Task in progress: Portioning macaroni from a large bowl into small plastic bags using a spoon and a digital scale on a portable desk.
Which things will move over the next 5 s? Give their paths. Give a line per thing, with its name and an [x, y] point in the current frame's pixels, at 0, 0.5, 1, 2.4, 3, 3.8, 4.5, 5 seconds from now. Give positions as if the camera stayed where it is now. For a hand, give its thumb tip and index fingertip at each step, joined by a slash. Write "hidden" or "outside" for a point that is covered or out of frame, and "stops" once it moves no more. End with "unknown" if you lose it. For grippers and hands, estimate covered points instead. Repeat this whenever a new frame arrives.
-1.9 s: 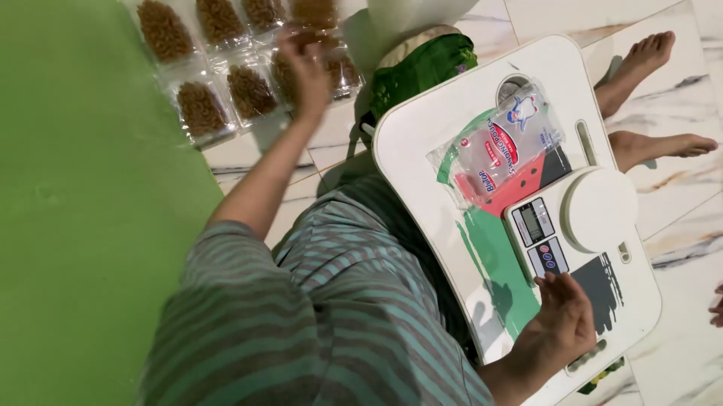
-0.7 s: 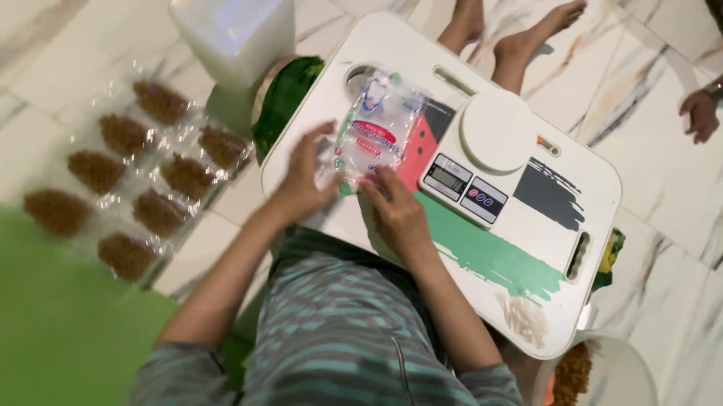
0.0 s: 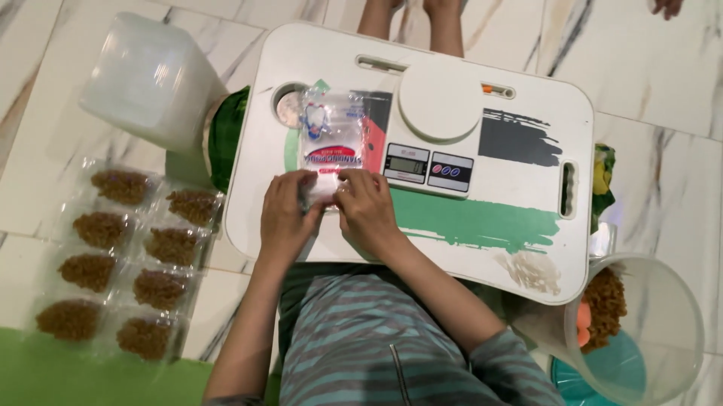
printed pack of plastic pouches: [332, 144] [336, 149] [349, 157] stops
small clear plastic bag: hidden [394, 225] [424, 206] [440, 215] [443, 190] [445, 185] [446, 188] [432, 197]
left hand: [324, 205]/[312, 176] [339, 228]/[316, 169] [440, 257]/[431, 248] [414, 205]/[409, 169] [441, 229]/[437, 207] [440, 244]/[440, 229] [460, 239]/[442, 223] [456, 233]/[446, 236]
right hand: [338, 196]/[339, 199] [428, 232]/[437, 233] [426, 254]/[448, 267] [503, 238]/[521, 252] [428, 239]/[439, 221] [437, 245]/[449, 225] [455, 225]/[452, 217] [456, 229]/[467, 232]

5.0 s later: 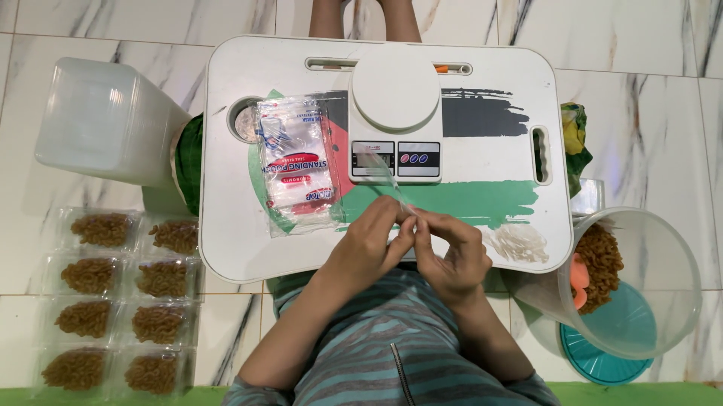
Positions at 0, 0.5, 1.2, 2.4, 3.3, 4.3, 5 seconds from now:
small clear plastic bag: [387, 186] [379, 192] [383, 206] [407, 174] [410, 202] [410, 209] [406, 208]
left hand: [417, 217]/[409, 223] [416, 217]/[406, 227] [416, 214]/[409, 230] [418, 219]/[404, 219] [371, 178]/[369, 170] [359, 184]/[366, 182] [358, 171]/[359, 175]
right hand: [419, 213]/[428, 215] [420, 214]/[431, 247] [432, 201]/[433, 230] [417, 202]/[437, 162] [429, 237]/[431, 184] [437, 245]/[428, 193] [427, 243]/[425, 190]

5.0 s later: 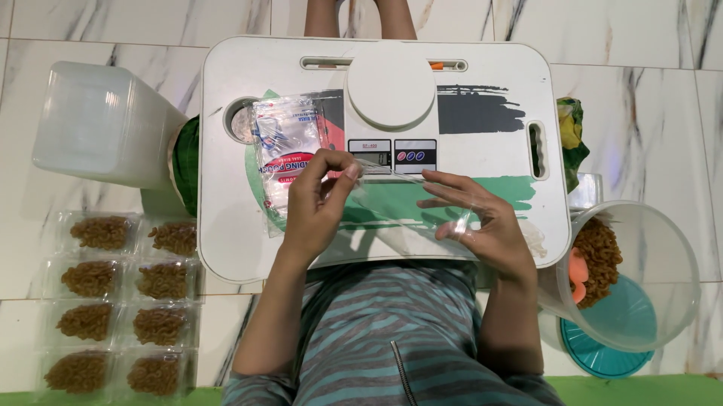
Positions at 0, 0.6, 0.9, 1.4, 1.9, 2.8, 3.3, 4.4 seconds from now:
small clear plastic bag: [404, 203] [415, 199] [420, 200] [422, 192] [409, 198] [409, 201] [406, 200] [402, 201]
left hand: [356, 167]/[357, 171] [367, 186]/[364, 181] [366, 185]/[362, 185] [393, 216]/[380, 180] [359, 173]/[362, 168] [368, 175]/[362, 173] [363, 171]/[360, 173] [351, 182]/[345, 168]
right hand: [427, 238]/[424, 185] [444, 232]/[440, 177] [444, 232]/[441, 178] [496, 189]/[444, 187] [461, 209]/[447, 200] [427, 236]/[428, 190] [424, 234]/[426, 190] [425, 223]/[427, 190]

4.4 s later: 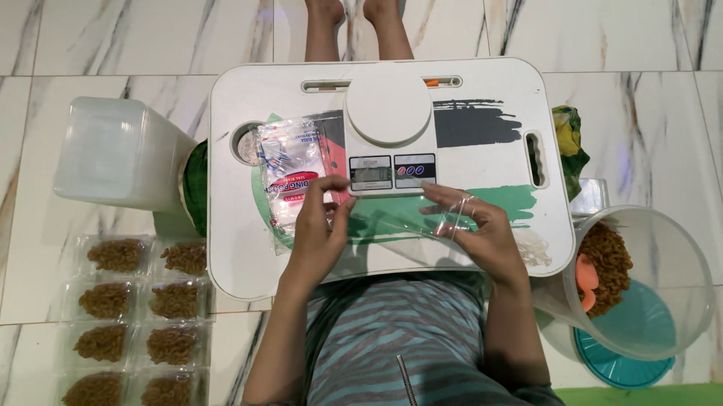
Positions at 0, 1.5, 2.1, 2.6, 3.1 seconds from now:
small clear plastic bag: [401, 214] [380, 212] [386, 217] [388, 218] [396, 219]
orange plastic spoon: [586, 281] [595, 271] [616, 276] [605, 258] [617, 246]
left hand: [352, 198]/[345, 184] [392, 236]/[389, 188] [392, 245]/[395, 193] [399, 246]/[397, 188] [410, 238]/[402, 190]
right hand: [425, 235]/[425, 202] [579, 275]/[591, 288] [613, 294]/[613, 290] [606, 283]/[592, 282] [637, 281]/[622, 277]

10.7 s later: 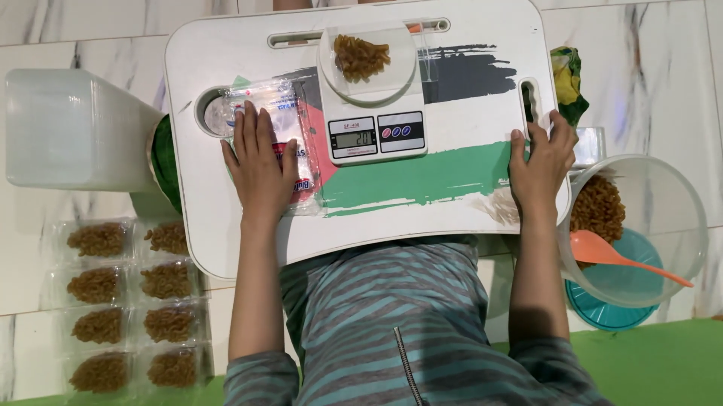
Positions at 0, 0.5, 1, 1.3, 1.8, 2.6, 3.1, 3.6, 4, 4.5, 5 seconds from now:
printed pack of plastic pouches: [277, 147] [282, 146] [281, 137] [286, 134] [259, 142] stops
small clear plastic bag: [371, 59] [371, 59] [371, 59] [371, 59] [371, 59] [356, 46] [380, 69] [384, 86] [357, 70] stops
orange plastic spoon: [602, 251] [602, 251] [604, 240] [597, 246] [598, 226] [629, 217] [582, 95] [487, 71] [505, 97] [515, 156] [493, 177]
left hand: [295, 142]/[265, 114] [298, 143]/[266, 115] [291, 142]/[262, 110] [293, 142]/[270, 109] [297, 120]/[264, 86] [422, 91]/outside [425, 92]/[423, 15] [430, 121]/[424, 41] [407, 99]/[405, 27] [315, 65]/[290, 34] [280, 97]/[250, 76]
right hand: [515, 130]/[526, 129] [517, 130]/[527, 130] [615, 216]/[620, 224] [604, 256]/[608, 255] [609, 242]/[604, 236] [646, 240]/[638, 237] [608, 115]/[601, 107] [528, 81]/[525, 92] [547, 116]/[537, 129] [550, 169]/[547, 164] [525, 186]/[523, 181]

